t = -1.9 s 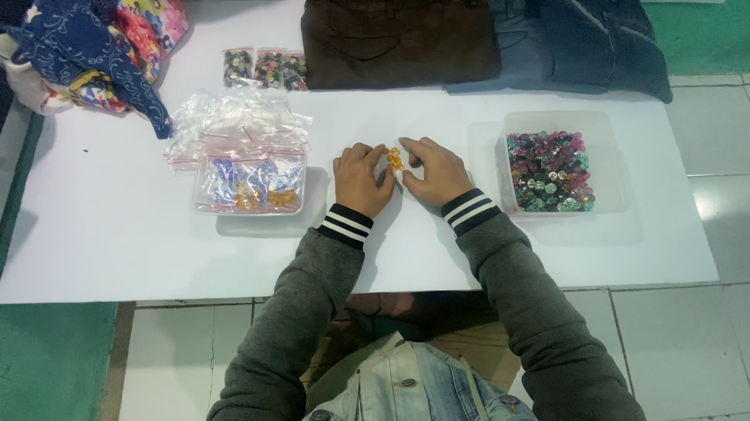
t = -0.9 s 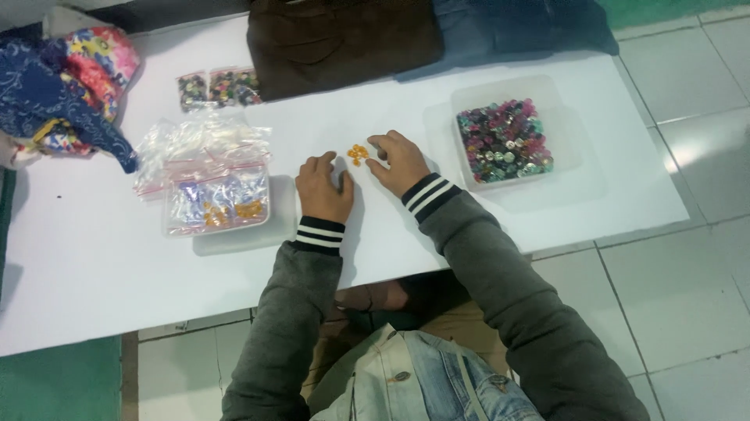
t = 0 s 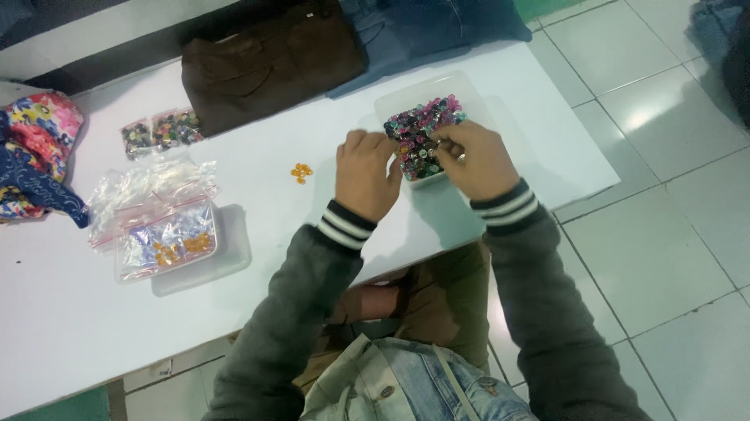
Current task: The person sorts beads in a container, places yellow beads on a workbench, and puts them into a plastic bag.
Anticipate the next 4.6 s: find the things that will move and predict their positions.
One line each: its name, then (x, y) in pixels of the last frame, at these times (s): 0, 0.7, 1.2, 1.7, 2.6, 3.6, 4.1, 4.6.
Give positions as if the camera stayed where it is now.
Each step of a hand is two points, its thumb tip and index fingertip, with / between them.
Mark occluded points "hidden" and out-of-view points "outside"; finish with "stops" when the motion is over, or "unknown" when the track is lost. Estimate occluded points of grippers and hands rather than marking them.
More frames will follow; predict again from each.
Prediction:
left hand: (393, 163)/(395, 151) (409, 127)/(412, 131) (389, 124)/(408, 107) (398, 130)/(410, 127) (398, 132)/(402, 135) (411, 136)/(412, 140) (425, 127)/(424, 134) (406, 127)/(408, 124)
right hand: (442, 149)/(434, 138) (436, 119)/(427, 115) (410, 145)/(420, 162) (437, 130)/(431, 116) (449, 117)/(431, 102) (462, 99)/(458, 72) (460, 100)/(456, 74) (445, 129)/(427, 110)

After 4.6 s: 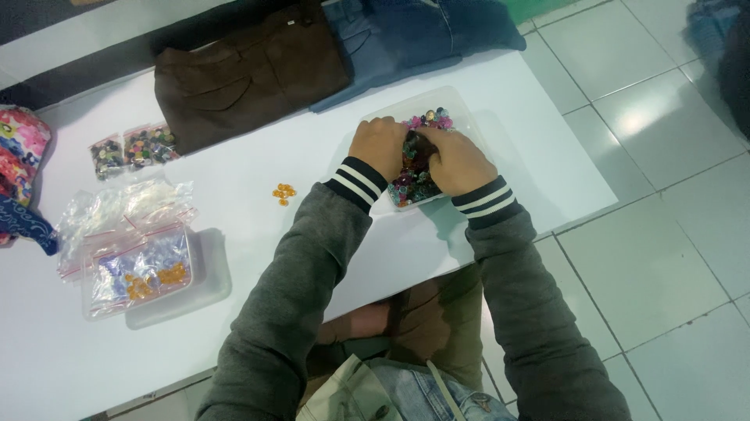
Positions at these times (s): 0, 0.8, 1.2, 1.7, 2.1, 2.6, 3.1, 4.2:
left hand: (393, 146)/(395, 142) (397, 132)/(404, 130) (396, 133)/(403, 131) (398, 133)/(406, 130) (401, 132)/(409, 124) (389, 134)/(397, 130) (384, 155)/(392, 153) (392, 144)/(395, 138)
right hand: (434, 151)/(415, 129) (412, 166)/(414, 162) (429, 153)/(429, 156) (431, 146)/(424, 136) (431, 134)/(422, 114) (405, 155)/(401, 142) (428, 141)/(422, 136) (408, 140)/(400, 132)

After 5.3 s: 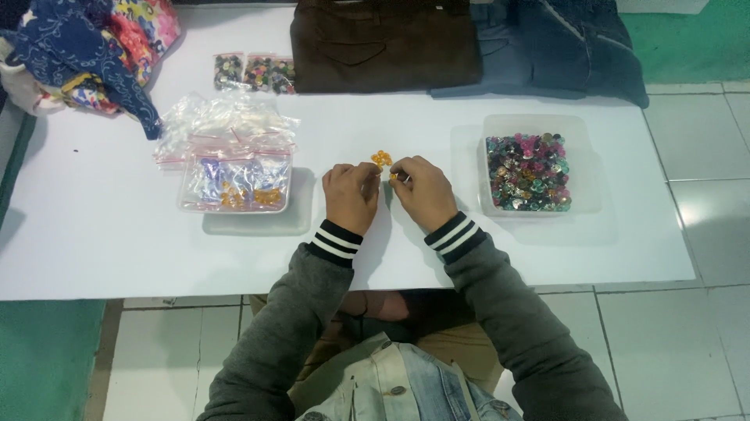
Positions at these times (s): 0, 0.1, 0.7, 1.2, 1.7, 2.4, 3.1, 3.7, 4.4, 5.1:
left hand: (373, 182)/(378, 175) (374, 183)/(379, 175) (373, 185)/(376, 180) (363, 177)/(369, 168) (370, 171)/(375, 167) (365, 171)/(373, 161) (372, 187)/(369, 149) (376, 179)/(372, 151) (240, 151)/(237, 133) (173, 160)/(173, 153)
right hand: (394, 180)/(392, 173) (394, 182)/(390, 173) (390, 181)/(388, 174) (399, 166)/(396, 161) (392, 165)/(387, 160) (395, 160)/(389, 153) (385, 189)/(386, 150) (380, 178)/(381, 155) (238, 146)/(239, 135) (182, 144)/(178, 142)

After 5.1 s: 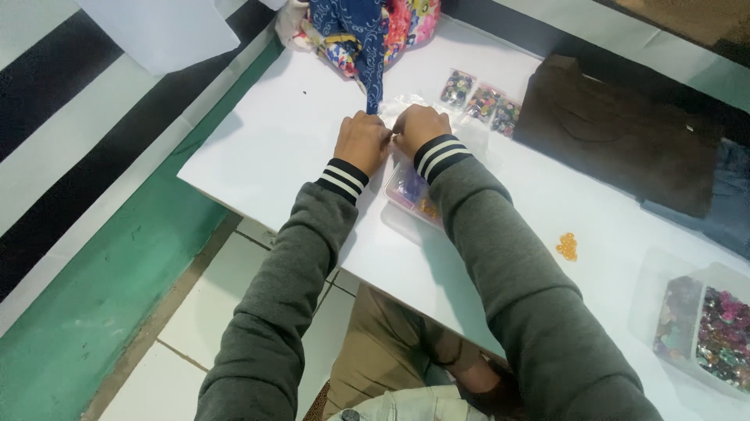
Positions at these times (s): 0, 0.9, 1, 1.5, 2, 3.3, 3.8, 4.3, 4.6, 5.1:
small clear zip bag: hidden (387, 111) (386, 110) (422, 101) (581, 152) (618, 216) (618, 208) (626, 208) (642, 212) (627, 207)
left hand: (386, 145)/(388, 138) (387, 136)/(387, 135) (387, 132)/(388, 133) (424, 100)/(431, 99) (589, 177)/(585, 161) (622, 218)/(612, 218) (622, 220)/(613, 221) (615, 221)/(612, 221) (606, 221)/(602, 219) (600, 220)/(617, 192)
right hand: (400, 135)/(394, 131) (435, 131)/(435, 120) (430, 132)/(430, 119) (432, 111)/(428, 105) (595, 182)/(577, 166) (627, 229)/(626, 219) (628, 227)/(621, 226) (631, 226)/(623, 227) (644, 226)/(638, 229) (643, 229)/(636, 232)

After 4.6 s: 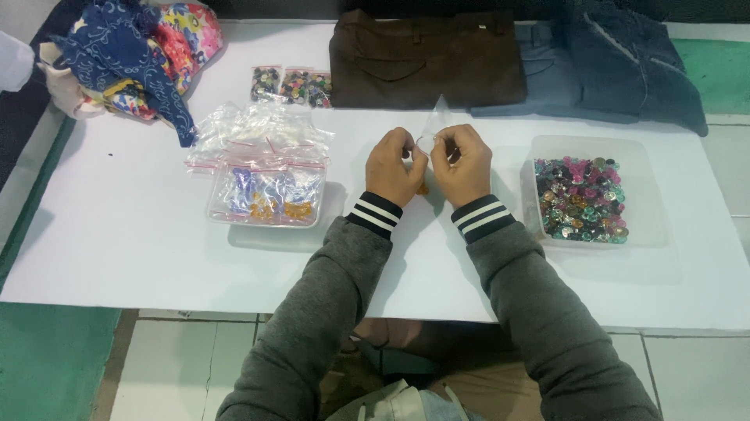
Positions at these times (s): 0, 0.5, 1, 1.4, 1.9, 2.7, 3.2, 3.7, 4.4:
small clear zip bag: (435, 126) (419, 128) (425, 144) (431, 146) (431, 147) (416, 147) (403, 135) (407, 135) (423, 141)
left hand: (416, 148)/(412, 148) (411, 150)/(407, 118) (433, 164)/(438, 127) (435, 163)/(435, 127) (430, 166)/(435, 130) (431, 155)/(424, 125) (421, 142)/(402, 115) (424, 143)/(405, 116) (437, 152)/(422, 123)
right hand: (440, 138)/(436, 143) (438, 141)/(434, 147) (442, 140)/(436, 146) (440, 140)/(435, 145) (428, 157)/(430, 142) (451, 134)/(435, 145) (407, 202)/(428, 185) (429, 190)/(427, 184) (456, 134)/(454, 133)

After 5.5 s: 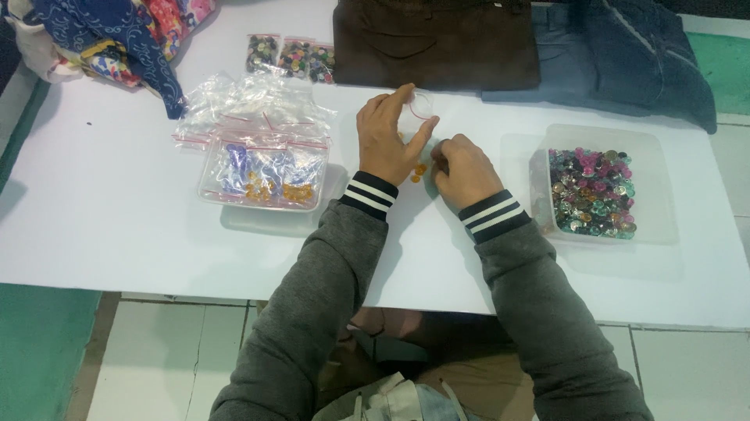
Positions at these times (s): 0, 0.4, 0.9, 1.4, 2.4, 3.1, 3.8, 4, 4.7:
small clear zip bag: (416, 111) (429, 116) (432, 121) (414, 107) (438, 123) (407, 103) (417, 111) (431, 120) (414, 116)
left hand: (436, 119)/(411, 87) (444, 127)/(424, 92) (449, 129)/(431, 97) (436, 114)/(411, 80) (451, 134)/(434, 98) (432, 111)/(407, 82) (434, 119)/(413, 89) (443, 130)/(428, 99) (438, 118)/(415, 98)
right hand: (439, 171)/(435, 159) (465, 123)/(457, 119) (472, 116)/(471, 101) (437, 170)/(422, 162) (472, 117)/(466, 107) (456, 126)/(457, 116) (442, 155)/(436, 148) (469, 122)/(467, 117) (476, 115)/(472, 106)

